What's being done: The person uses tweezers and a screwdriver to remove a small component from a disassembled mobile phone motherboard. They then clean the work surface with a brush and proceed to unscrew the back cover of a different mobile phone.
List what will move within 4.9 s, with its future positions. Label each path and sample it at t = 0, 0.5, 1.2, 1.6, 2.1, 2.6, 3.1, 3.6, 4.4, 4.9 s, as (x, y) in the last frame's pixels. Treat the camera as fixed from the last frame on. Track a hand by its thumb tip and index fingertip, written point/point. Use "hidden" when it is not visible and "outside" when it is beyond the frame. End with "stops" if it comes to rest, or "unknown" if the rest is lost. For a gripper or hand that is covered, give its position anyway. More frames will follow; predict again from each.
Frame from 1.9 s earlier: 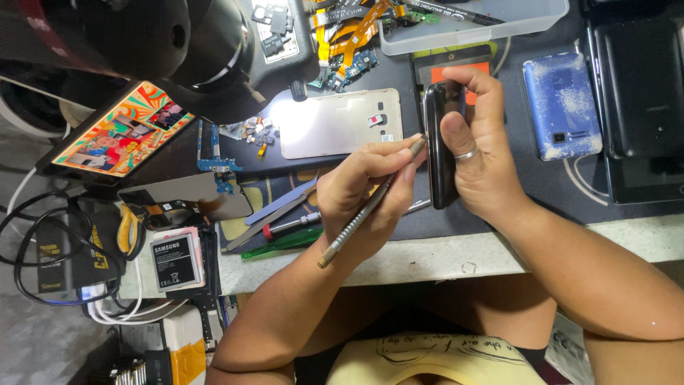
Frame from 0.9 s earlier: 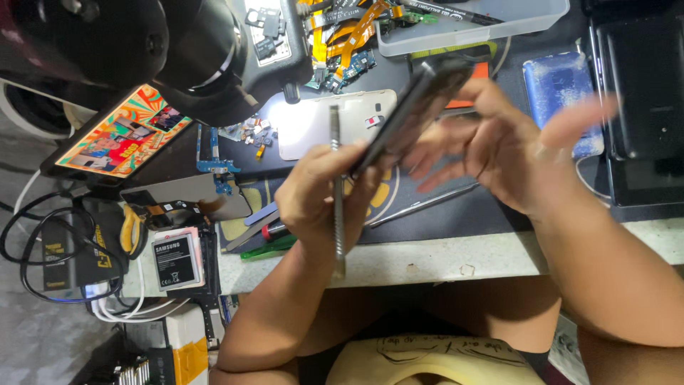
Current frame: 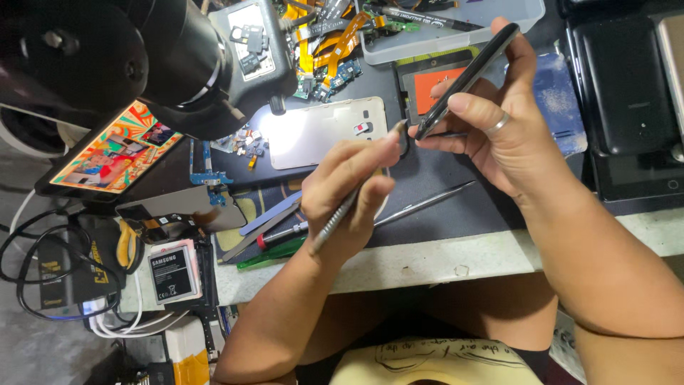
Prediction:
black smartphone: (467, 80) (460, 87) (456, 86) (452, 95) (463, 94) (464, 99) (461, 98) (454, 100) (465, 102) (461, 104)
metal precision knife: (356, 195) (364, 198) (372, 203) (359, 211) (387, 230) (389, 226) (362, 221) (369, 227) (363, 230) (366, 237)
left hand: (392, 177)/(390, 139) (399, 174)/(397, 152) (399, 174)/(402, 164) (393, 193)/(391, 188) (407, 194)/(406, 185) (408, 187)/(405, 177) (396, 182)/(389, 183) (397, 185)/(390, 186) (402, 188)/(390, 195) (396, 197)/(391, 193)
right hand: (459, 102)/(503, 27) (451, 105)/(491, 35) (447, 111)/(485, 38) (431, 139)/(468, 43) (433, 132)/(492, 51) (430, 136)/(503, 65) (422, 144)/(501, 47) (415, 146)/(496, 45) (430, 154)/(504, 50) (421, 161)/(498, 57)

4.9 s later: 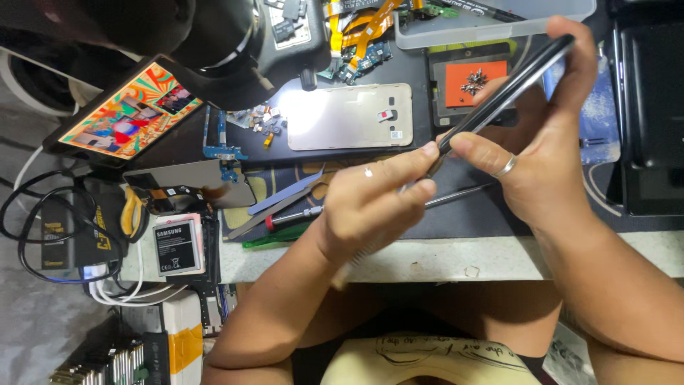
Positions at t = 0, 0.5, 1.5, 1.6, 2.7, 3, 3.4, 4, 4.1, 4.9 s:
black smartphone: (506, 92) (516, 103) (509, 100) (504, 97) (500, 104) (508, 102) (509, 101) (504, 104) (505, 103) (497, 109)
metal precision knife: (389, 222) (410, 236) (412, 236) (411, 236) (431, 235) (400, 222) (392, 210) (397, 220) (398, 220) (416, 241)
left hand: (425, 184)/(422, 179) (426, 192)/(432, 188) (427, 189)/(433, 187) (427, 190)/(434, 188) (446, 206)/(442, 214) (444, 192)/(444, 187) (441, 177)/(436, 164) (447, 177)/(439, 173) stops
right hand: (453, 149)/(556, 43) (453, 155)/(568, 76) (457, 152)/(569, 51) (458, 154)/(570, 49) (487, 163)/(538, 42) (501, 149)/(531, 39) (518, 138)/(540, 48) (497, 141)/(537, 42) (493, 149)/(540, 38) (484, 146)/(539, 53)

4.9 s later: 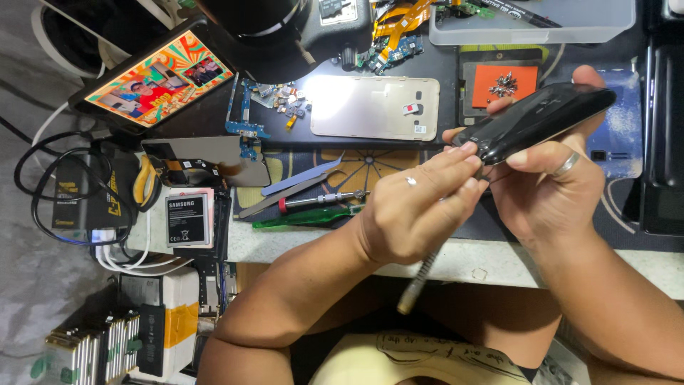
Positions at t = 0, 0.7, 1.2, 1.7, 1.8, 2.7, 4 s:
black smartphone: (534, 122) (519, 131) (540, 124) (522, 130) (521, 130) (516, 120) (531, 133)
metal precision knife: (440, 243) (444, 241) (405, 243) (429, 234) (426, 233) (472, 236) (460, 251)
left hand: (476, 186)/(473, 177) (470, 187)/(463, 190) (465, 194)/(430, 204) (476, 197)/(480, 148) (468, 194)/(477, 150) (455, 187)/(468, 138) (453, 181)/(492, 159)
right hand: (518, 157)/(584, 71) (516, 163)/(558, 89) (527, 158)/(579, 63) (503, 183)/(559, 68) (501, 182)/(555, 68) (467, 188)/(563, 76) (516, 189)/(549, 64)

